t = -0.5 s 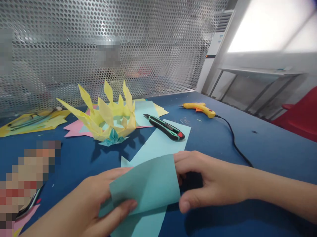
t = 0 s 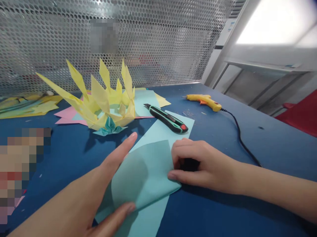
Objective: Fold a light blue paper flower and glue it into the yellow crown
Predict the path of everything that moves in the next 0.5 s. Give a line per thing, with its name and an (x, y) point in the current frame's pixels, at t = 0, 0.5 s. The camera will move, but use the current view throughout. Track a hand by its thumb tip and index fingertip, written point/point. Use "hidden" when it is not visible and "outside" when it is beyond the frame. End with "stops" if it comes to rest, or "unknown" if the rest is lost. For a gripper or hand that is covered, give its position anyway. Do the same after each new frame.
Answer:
right hand: (168, 175)/(183, 176) (172, 174)/(157, 166)

